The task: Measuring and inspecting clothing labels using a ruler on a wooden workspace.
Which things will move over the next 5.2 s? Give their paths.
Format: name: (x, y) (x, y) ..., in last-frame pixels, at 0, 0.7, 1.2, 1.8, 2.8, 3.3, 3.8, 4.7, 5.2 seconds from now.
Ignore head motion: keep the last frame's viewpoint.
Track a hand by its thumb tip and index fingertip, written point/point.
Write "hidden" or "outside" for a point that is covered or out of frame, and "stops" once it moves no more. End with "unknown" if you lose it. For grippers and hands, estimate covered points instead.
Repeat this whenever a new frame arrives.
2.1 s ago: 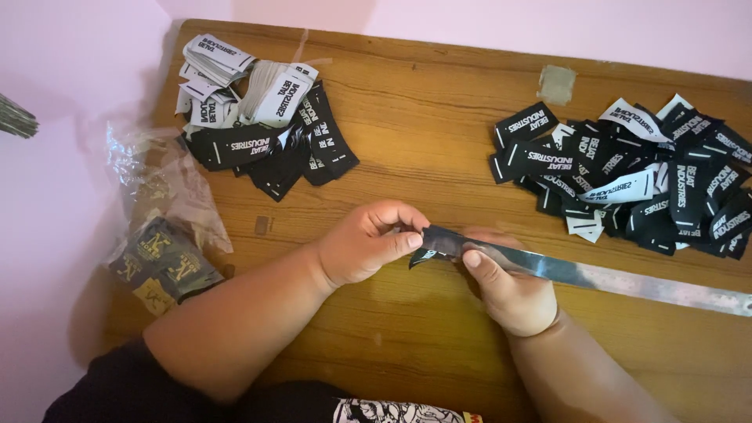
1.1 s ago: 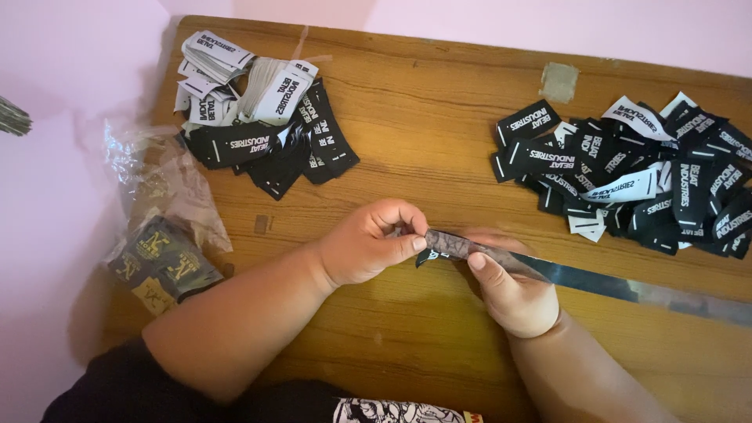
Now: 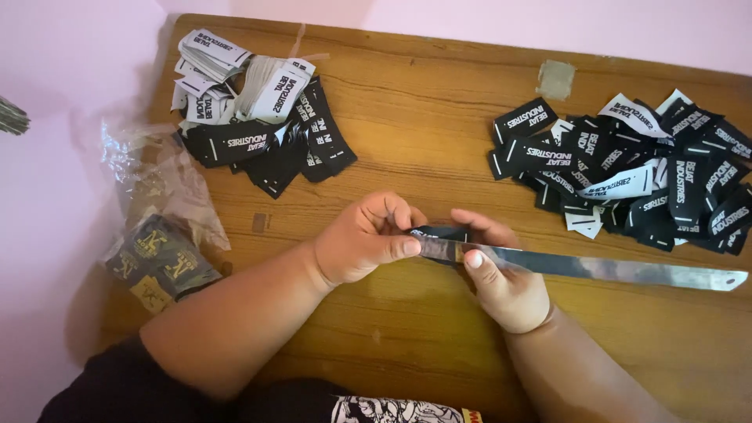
steel ruler: (576, 266) (581, 255) (561, 267) (578, 267) (586, 262) (585, 258) (575, 261) (586, 287) (590, 275)
black clothing label: (439, 236) (439, 231) (449, 228) (446, 230) (440, 239) (425, 242) (423, 240) (438, 252) (438, 251)
left hand: (418, 247)/(402, 229) (423, 239)/(425, 223) (416, 229)/(427, 218) (415, 224)/(418, 209) (418, 242)/(417, 225) (424, 228)/(428, 216) (421, 232)/(425, 207) (424, 244)/(421, 230) (425, 242)/(426, 228)
right hand: (470, 250)/(457, 210) (466, 242)/(469, 215) (435, 257)/(455, 201) (476, 234)/(481, 227) (469, 242)/(477, 229) (470, 241)/(468, 218) (490, 238)/(489, 213) (452, 247)/(441, 252) (460, 245)/(453, 252)

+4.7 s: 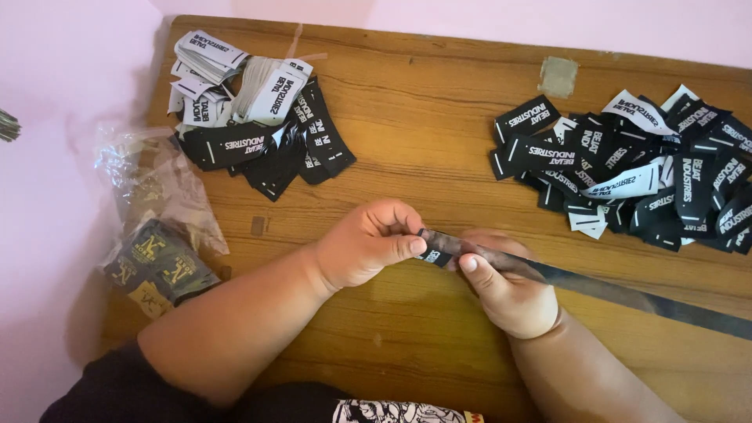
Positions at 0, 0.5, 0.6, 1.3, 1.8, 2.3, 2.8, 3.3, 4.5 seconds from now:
steel ruler: (590, 288) (595, 276) (594, 275) (559, 248) stops
black clothing label: (438, 254) (439, 253) (439, 253) (424, 267) (421, 281) (446, 250) (429, 246) (428, 257) (430, 255)
left hand: (424, 245)/(421, 231) (425, 244)/(426, 229) (424, 243)/(426, 230) (428, 255)/(427, 235) (437, 273)/(442, 251) (426, 242)/(423, 225) (410, 224)/(408, 209) (435, 266)/(454, 241) (424, 258)/(431, 210)
right hand: (452, 249)/(442, 254) (460, 247)/(453, 253) (463, 248)/(454, 254) (491, 279)/(431, 267) (438, 260)/(437, 266) (480, 224)/(474, 230) (447, 252)/(452, 237) (440, 259)/(443, 247) (443, 258)/(442, 260)

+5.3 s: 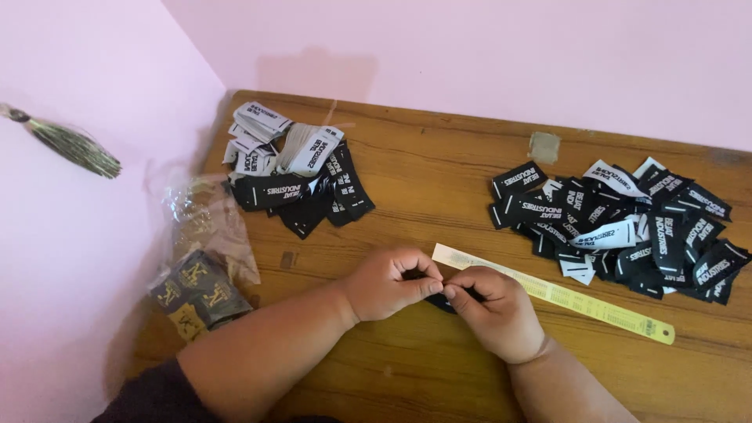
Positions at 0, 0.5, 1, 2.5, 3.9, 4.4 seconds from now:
black clothing label: (439, 297) (442, 297) (439, 303) (437, 289) (436, 281) (439, 311)
left hand: (439, 286)/(438, 283) (439, 282)/(438, 281) (441, 278)/(440, 279) (425, 269)/(426, 268) (435, 272)/(433, 270) (450, 314)/(449, 297)
right hand: (447, 289)/(446, 295) (448, 284)/(445, 288) (448, 287)/(444, 294) (459, 282)/(458, 286) (454, 295)/(455, 277) (445, 306)/(448, 301)

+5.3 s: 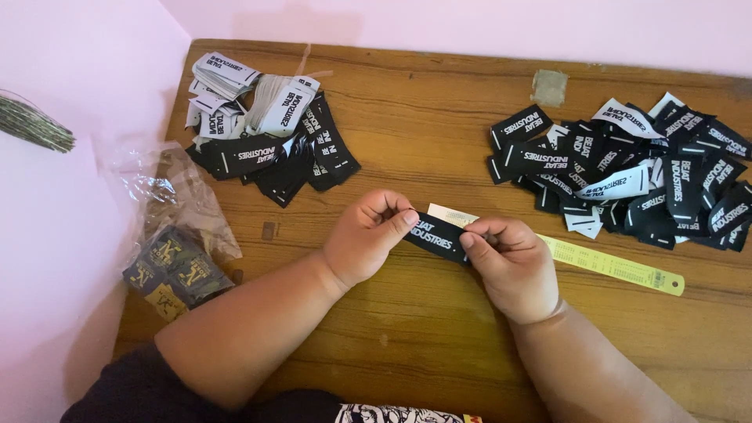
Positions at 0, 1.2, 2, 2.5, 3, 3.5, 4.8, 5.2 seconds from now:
black clothing label: hidden hidden hidden (326, 205) (327, 205) (268, 157) (289, 199) (301, 189)
left hand: (414, 214)/(411, 212) (380, 212)/(348, 164) (271, 181)/(268, 177) (296, 204)/(300, 209) (290, 170)/(293, 185) (267, 166)/(270, 160) (294, 220)/(258, 134) (299, 199)/(249, 135)
right hand: (465, 237)/(471, 228) (449, 253)/(455, 219) (448, 251)/(461, 222) (445, 249)/(459, 222) (450, 235)/(476, 220) (454, 239)/(468, 226) (457, 242)/(471, 229) (457, 239)/(480, 231)

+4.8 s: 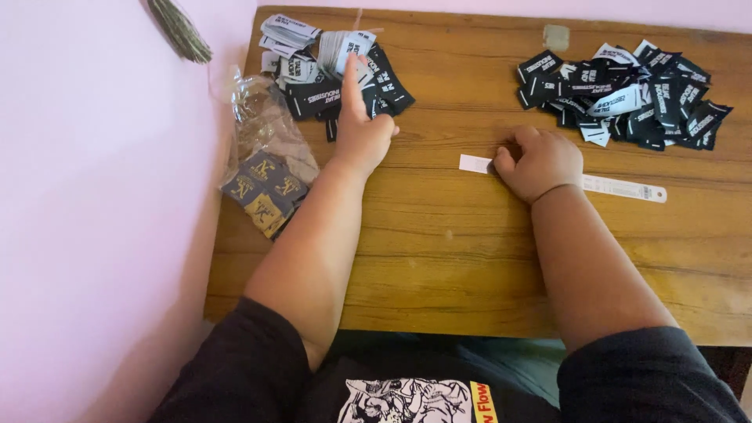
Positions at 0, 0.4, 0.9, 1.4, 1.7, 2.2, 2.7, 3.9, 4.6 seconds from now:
steel ruler: (563, 180) (563, 180) (563, 180) (550, 203) (548, 208) (545, 205) (546, 206) (546, 212) (548, 214)
black clothing label: (378, 108) (376, 112) (397, 124) (401, 117) (404, 118) (406, 122) (432, 131) (438, 147) (438, 144)
left hand: (384, 124)/(356, 53) (378, 117)/(330, 68) (390, 131)/(389, 104) (393, 116)/(388, 91) (403, 107)/(393, 95) (410, 111)/(395, 98) (422, 151)/(436, 104) (425, 132)/(443, 124) (424, 122)/(444, 123)
right hand: (504, 151)/(511, 145) (502, 150)/(518, 146) (502, 152)/(512, 143) (467, 223)/(465, 196) (497, 231)/(484, 199) (510, 223)/(486, 200) (508, 218)/(489, 187) (509, 226)/(484, 190) (504, 230)/(479, 196)

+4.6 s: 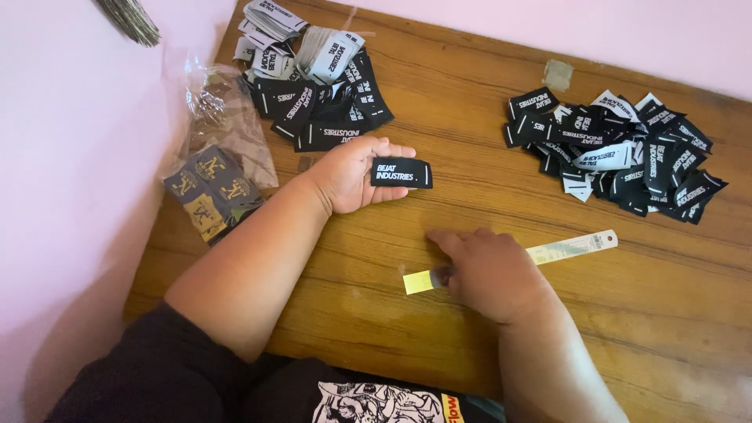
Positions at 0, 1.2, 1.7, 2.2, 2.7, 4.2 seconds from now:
steel ruler: (512, 261) (502, 240) (503, 240) (503, 242) (508, 218) (505, 184)
black clothing label: (402, 173) (404, 175) (404, 176) (404, 175) (394, 153) (396, 142)
left hand: (388, 148)/(413, 151) (392, 166)/(413, 150) (391, 170)/(415, 151) (390, 170)/(415, 152) (381, 147)/(401, 130) (380, 149)/(399, 118)
right hand: (453, 279)/(435, 236) (485, 247)/(477, 216) (484, 245)/(473, 211) (482, 248)/(474, 205) (483, 227)/(484, 214) (412, 240)/(422, 196)

